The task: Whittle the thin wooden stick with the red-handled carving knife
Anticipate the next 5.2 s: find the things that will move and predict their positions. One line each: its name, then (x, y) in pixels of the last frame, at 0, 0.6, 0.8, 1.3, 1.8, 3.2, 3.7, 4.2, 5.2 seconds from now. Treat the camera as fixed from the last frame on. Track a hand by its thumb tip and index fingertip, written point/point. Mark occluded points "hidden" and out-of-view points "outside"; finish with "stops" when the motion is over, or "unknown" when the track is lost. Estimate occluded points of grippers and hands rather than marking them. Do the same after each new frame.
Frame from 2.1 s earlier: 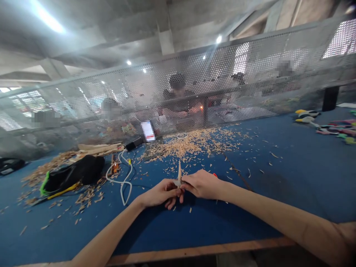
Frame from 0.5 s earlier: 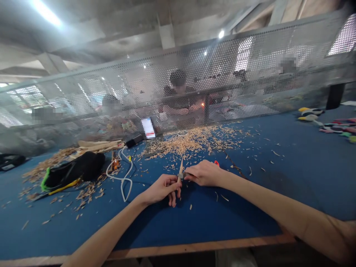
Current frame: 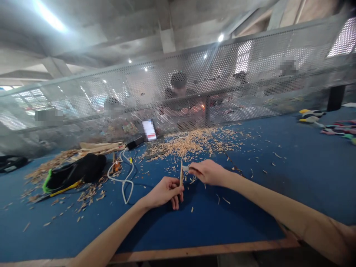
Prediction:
thin wooden stick: (181, 180) (182, 177) (182, 185) (181, 178) (183, 179) (181, 179) (178, 182) (180, 176) (180, 188)
red-handled carving knife: (197, 171) (195, 178) (215, 149) (194, 181) (197, 176) (194, 181) (211, 148) (192, 179) (215, 151)
left hand: (188, 187)/(184, 190) (187, 190)/(183, 194) (187, 194)/(183, 198) (185, 188)/(185, 194) (188, 189)/(182, 194) (185, 190)/(184, 193) (183, 191)/(181, 192) (182, 187)/(182, 193) (183, 198)/(181, 201)
right hand: (191, 170)/(192, 170) (186, 179)/(189, 177) (205, 151)/(206, 153) (184, 185)/(187, 184) (187, 182)/(190, 178) (183, 186)/(186, 184) (201, 150)/(203, 153) (184, 180)/(186, 180) (205, 151)/(206, 154)

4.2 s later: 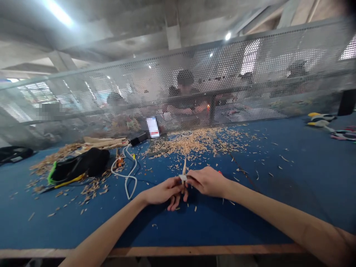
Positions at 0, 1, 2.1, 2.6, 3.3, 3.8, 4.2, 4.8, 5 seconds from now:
thin wooden stick: (184, 174) (184, 187) (182, 179) (183, 184) (180, 184) (181, 183) (180, 181) (183, 179) (183, 178)
red-handled carving knife: (196, 178) (220, 151) (196, 183) (222, 149) (208, 162) (208, 162) (198, 179) stops
left hand: (186, 186)/(186, 191) (189, 197)/(185, 200) (187, 191)/(186, 191) (187, 199)/(182, 197) (187, 200)/(180, 195) (187, 198)/(181, 195) (187, 191)/(182, 194) (189, 193)/(176, 206) (188, 191)/(179, 203)
right hand: (188, 179)/(190, 179) (210, 150)/(211, 153) (188, 187)/(189, 185) (213, 148)/(213, 150) (201, 162)/(201, 162) (200, 162)/(201, 162) (190, 180)/(190, 179) (186, 187)/(189, 187) (187, 185)/(191, 184)

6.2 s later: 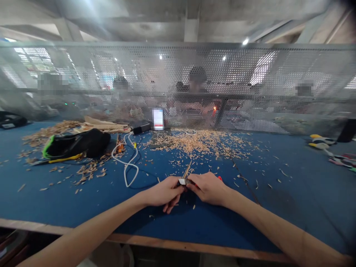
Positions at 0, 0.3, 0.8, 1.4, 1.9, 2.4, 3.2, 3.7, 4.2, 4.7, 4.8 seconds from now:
thin wooden stick: (185, 177) (186, 175) (185, 177) (185, 177) (186, 179) (184, 175) (184, 188) (174, 168) stops
red-handled carving knife: (196, 182) (198, 180) (217, 159) (197, 185) (222, 153) (197, 181) (212, 155) (220, 158) (214, 156) (224, 149) (220, 152)
left hand: (190, 191)/(180, 197) (191, 190)/(181, 195) (192, 188)/(186, 191) (190, 190)/(182, 195) (188, 192)/(181, 196) (189, 187)/(183, 192) (186, 195)/(173, 195) (178, 166)/(176, 174) (175, 167)/(168, 177) (182, 173)/(174, 178) (182, 172)/(175, 178)
right hand: (187, 185)/(189, 184) (189, 183)/(190, 182) (209, 158)/(208, 159) (187, 187)/(188, 186) (213, 152)/(213, 156) (188, 180)/(189, 181) (208, 155)/(208, 158) (213, 154)/(215, 156) (210, 156)/(206, 148) (215, 149)/(213, 149) (214, 149)/(214, 154)

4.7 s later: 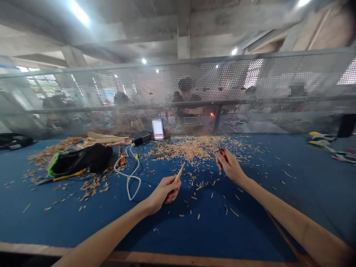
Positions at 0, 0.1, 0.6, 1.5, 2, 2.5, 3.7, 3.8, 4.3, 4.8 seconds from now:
thin wooden stick: (177, 177) (177, 177) (178, 181) (182, 181) (175, 178) (182, 181) (179, 180) (180, 181) (175, 185) (173, 177)
red-handled carving knife: (224, 155) (220, 158) (198, 180) (195, 186) (215, 165) (193, 190) (198, 182) (195, 188) (223, 156) (226, 157)
left hand: (184, 182)/(176, 188) (184, 181)/(177, 188) (186, 184)/(177, 188) (187, 191)/(180, 193) (181, 182)/(170, 188) (182, 192)/(177, 198) (187, 191)/(176, 192) (186, 195)/(180, 194) (183, 186)/(169, 195) (179, 175)/(178, 180)
right hand: (215, 155)/(213, 155) (214, 156)/(215, 160) (193, 183)/(193, 181) (188, 189)/(191, 184) (208, 163)/(212, 169) (185, 190)/(191, 191) (190, 182)/(195, 182) (188, 188)/(194, 187) (218, 157)/(223, 160) (220, 156)/(225, 159)

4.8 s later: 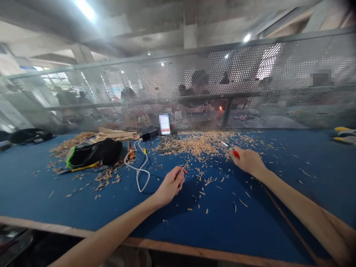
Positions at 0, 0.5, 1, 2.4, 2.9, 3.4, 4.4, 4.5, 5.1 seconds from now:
thin wooden stick: (181, 171) (186, 169) (192, 173) (188, 169) (193, 172) (195, 174) (190, 171) (191, 168) (193, 172)
red-handled carving knife: (235, 153) (226, 161) (226, 161) (217, 168) (204, 183) (204, 183) (211, 168) (205, 176) (205, 176)
left hand: (188, 170)/(186, 175) (188, 168)/(189, 175) (197, 171)/(195, 180) (190, 175)/(185, 175) (199, 188)/(193, 180) (209, 183)/(195, 186) (202, 181)/(190, 179) (202, 184)/(194, 181) (199, 187)/(194, 182)
right hand: (229, 152)/(234, 154) (219, 158)/(224, 161) (218, 160)/(224, 161) (210, 166)/(214, 169) (197, 182)/(202, 183) (200, 184)/(203, 180) (206, 166)/(208, 167) (198, 175)/(201, 175) (198, 178)/(203, 176)

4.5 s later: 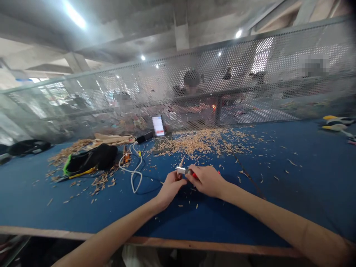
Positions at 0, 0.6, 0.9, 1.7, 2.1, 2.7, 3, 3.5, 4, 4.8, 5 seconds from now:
thin wooden stick: (180, 168) (182, 171) (183, 171) (181, 175) (183, 173) (183, 173) (183, 172) (176, 175) (185, 166) (191, 168) (190, 167)
red-handled carving knife: (194, 174) (195, 174) (196, 174) (200, 172) (195, 178) (196, 175) (197, 173) (215, 159) (204, 161) (205, 170) (203, 171)
left hand: (190, 181)/(183, 180) (187, 185)/(183, 180) (187, 186)/(181, 181) (188, 187)/(180, 181) (192, 189)/(189, 186) (192, 180)/(184, 183) (193, 178)/(184, 181) (187, 175)/(175, 182) (192, 170)/(189, 174) (193, 172)/(188, 175) (192, 174)/(186, 177)
right hand: (187, 174)/(191, 174) (188, 176)/(193, 174) (190, 175)/(195, 172) (194, 168)/(200, 171) (188, 179)/(194, 179) (189, 176)/(195, 174) (190, 174)/(196, 172) (206, 155)/(212, 159) (199, 160)/(198, 158) (195, 169)/(195, 168) (195, 171)/(195, 170)

